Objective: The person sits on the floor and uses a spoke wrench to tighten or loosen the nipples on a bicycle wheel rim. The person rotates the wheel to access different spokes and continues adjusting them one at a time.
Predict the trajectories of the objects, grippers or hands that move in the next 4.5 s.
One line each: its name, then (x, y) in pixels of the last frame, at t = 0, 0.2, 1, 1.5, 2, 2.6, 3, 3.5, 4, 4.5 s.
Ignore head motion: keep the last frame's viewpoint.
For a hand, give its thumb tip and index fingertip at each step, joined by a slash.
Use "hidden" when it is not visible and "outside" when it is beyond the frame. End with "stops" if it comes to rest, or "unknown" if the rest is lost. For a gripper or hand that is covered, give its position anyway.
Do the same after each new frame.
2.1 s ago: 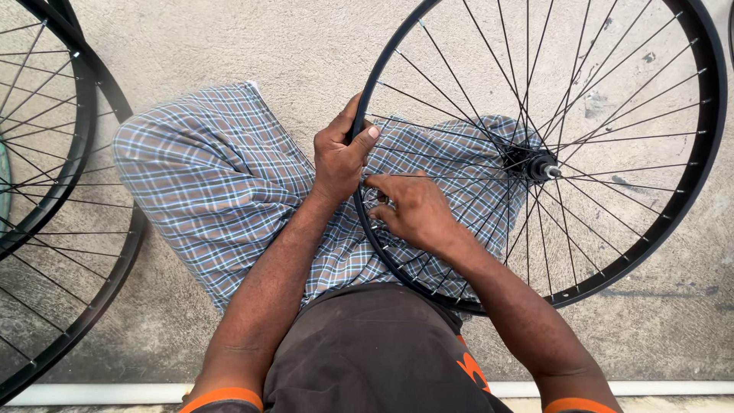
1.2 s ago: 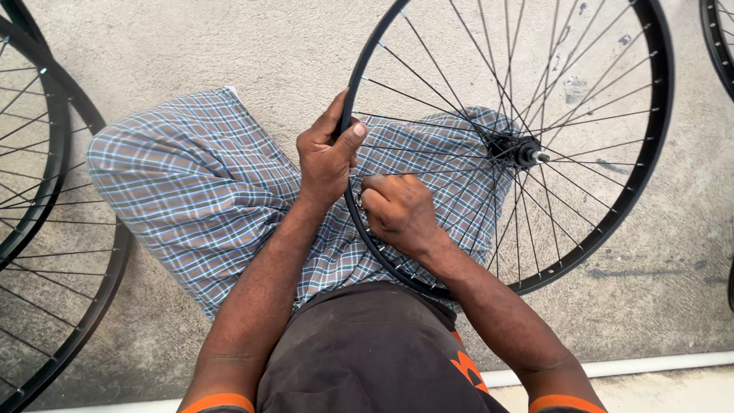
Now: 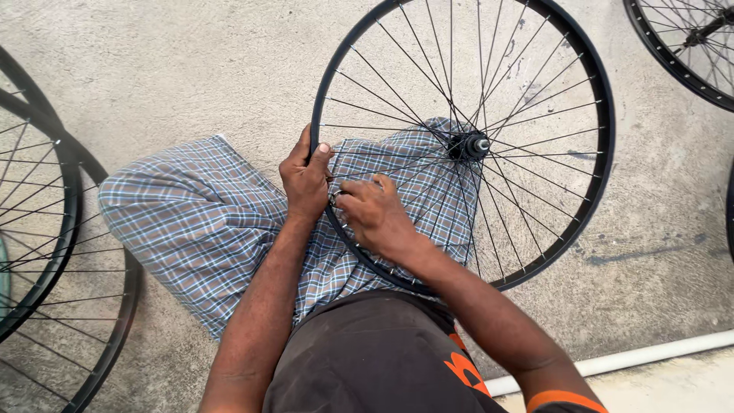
black spoked bicycle wheel: (466, 143) (454, 146) (432, 157) (425, 154) (434, 153) (442, 151) (453, 152) (439, 151) (421, 153) (421, 154)
round metal spoke wrench: (338, 197) (326, 201) (310, 192) (313, 204) (326, 203) (342, 215) (340, 216) (331, 220) (330, 200) (317, 205)
left hand: (329, 143)/(318, 118) (315, 144)/(307, 119) (303, 151)/(296, 127) (296, 151)/(289, 125) (305, 149)/(298, 125) (310, 144)/(301, 122) (321, 146)/(312, 124) (306, 147)/(303, 125) (299, 150)/(294, 126) (302, 152)/(294, 126)
right hand: (346, 210)/(340, 199) (335, 208)/(335, 199) (320, 206)/(320, 211) (310, 216)/(308, 199) (319, 220)/(312, 191) (342, 219)/(345, 214) (342, 216)/(344, 214) (333, 216)/(338, 222) (335, 205)/(338, 204) (319, 213)/(318, 207)

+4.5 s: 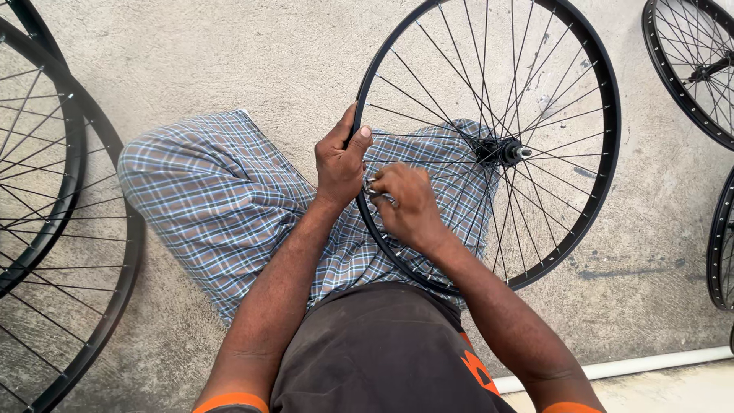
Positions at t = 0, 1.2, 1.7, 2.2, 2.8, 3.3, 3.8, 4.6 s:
round metal spoke wrench: (374, 188) (400, 191) (375, 196) (373, 205) (370, 189) (377, 200) stops
right hand: (375, 197)/(374, 190) (400, 200)/(400, 190) (379, 205)/(386, 202) (379, 219)/(377, 210) (369, 207)/(380, 208) (378, 211)/(373, 194) (382, 215)/(385, 206) (386, 194)/(392, 193)

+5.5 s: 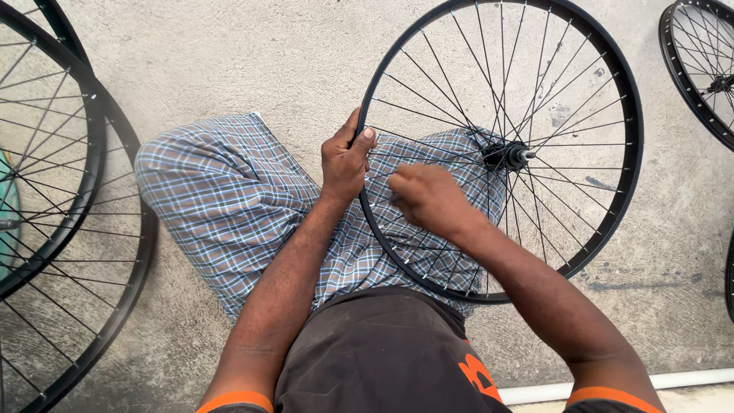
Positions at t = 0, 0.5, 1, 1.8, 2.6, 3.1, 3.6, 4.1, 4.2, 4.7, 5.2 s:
round metal spoke wrench: (395, 196) (384, 203) (404, 196) (382, 181) (379, 174) (378, 178) (404, 153) (383, 189) (376, 190) (376, 197) (380, 199)
left hand: (370, 128)/(365, 104) (375, 129)/(370, 105) (370, 126)/(368, 103) (376, 128)/(371, 103) (375, 125)/(370, 102) (375, 127)/(371, 104) (377, 114)/(374, 90) (364, 120)/(366, 103) stops
right hand: (393, 198)/(403, 193) (385, 219)/(383, 196) (400, 205)/(408, 195) (377, 191)/(379, 166) (378, 173)/(377, 167) (379, 180)/(384, 172) (400, 160)/(405, 150) (381, 185)/(378, 180) (378, 193)/(380, 195) (384, 195)/(385, 189) (380, 208)/(380, 191)

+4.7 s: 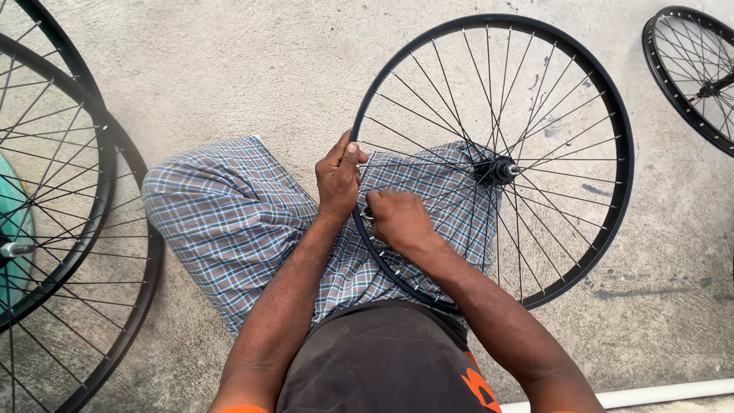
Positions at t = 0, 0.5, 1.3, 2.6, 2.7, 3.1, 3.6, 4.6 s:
round metal spoke wrench: (369, 213) (373, 216) (375, 218) (373, 219) (367, 209) (400, 201) (376, 218) (376, 222)
left hand: (355, 142)/(357, 124) (354, 144)/(355, 126) (358, 144)/(358, 125) (359, 146)/(359, 128) (358, 146)/(357, 126) (357, 135)/(359, 118) (366, 152)/(357, 126) (366, 154)/(355, 128)
right hand: (376, 212)/(377, 206) (372, 225)/(372, 208) (375, 233)/(369, 211) (380, 218)/(380, 210) (377, 211)/(378, 217) (397, 210)/(400, 201) (380, 214)/(379, 215) (384, 225)/(379, 211)

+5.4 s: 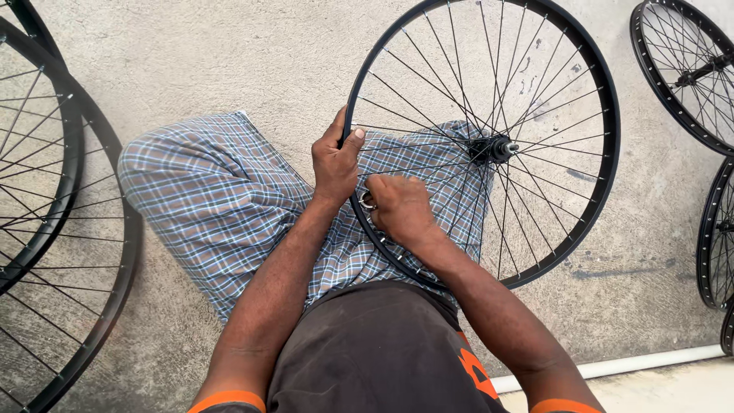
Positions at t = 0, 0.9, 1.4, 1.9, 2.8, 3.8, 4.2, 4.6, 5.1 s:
round metal spoke wrench: (368, 200) (370, 200) (371, 196) (396, 156) (363, 191) (365, 184) (370, 188) (371, 183) (365, 184)
left hand: (363, 130)/(351, 102) (363, 132)/(352, 103) (364, 127)/(353, 98) (367, 100)/(360, 82) (350, 118)/(353, 102) (346, 117)/(352, 105) (351, 119)/(354, 103) stops
right hand: (380, 198)/(377, 189) (381, 193)/(378, 190) (369, 210)/(366, 183) (400, 167)/(402, 160) (370, 204)/(373, 207) (383, 188)/(372, 176) (373, 189)/(370, 179) (370, 196)/(373, 193) (379, 178)/(370, 145)

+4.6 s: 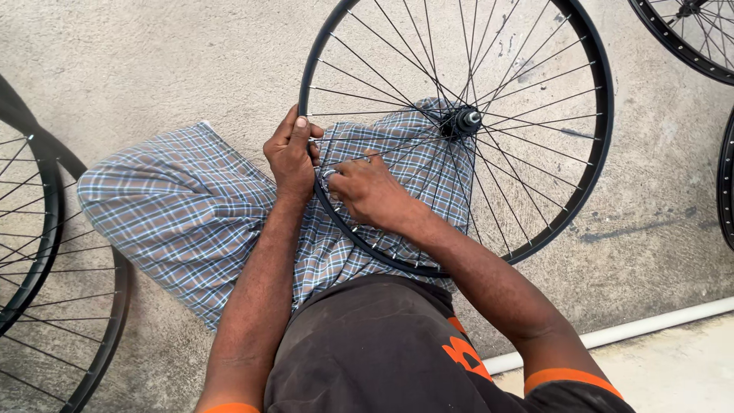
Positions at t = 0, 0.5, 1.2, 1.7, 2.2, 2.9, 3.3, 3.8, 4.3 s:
round metal spoke wrench: (333, 178) (325, 180) (325, 174) (327, 180) (325, 169) (328, 170) (321, 166) (327, 171) (331, 176)
left hand: (301, 115)/(304, 98) (303, 118)/(301, 97) (300, 115)/(296, 94) (305, 122)/(301, 99) (306, 124)/(293, 101) (318, 126)/(323, 144) (307, 123)/(322, 128) (321, 122)/(325, 139) (318, 122)/(323, 135)
right hand: (333, 191)/(336, 188) (339, 171)/(322, 138) (327, 189)/(319, 158) (335, 192)/(334, 187) (338, 171)/(335, 166) (329, 187)/(322, 155) (335, 165)/(332, 165) (337, 181)/(333, 169) (334, 191)/(333, 166)

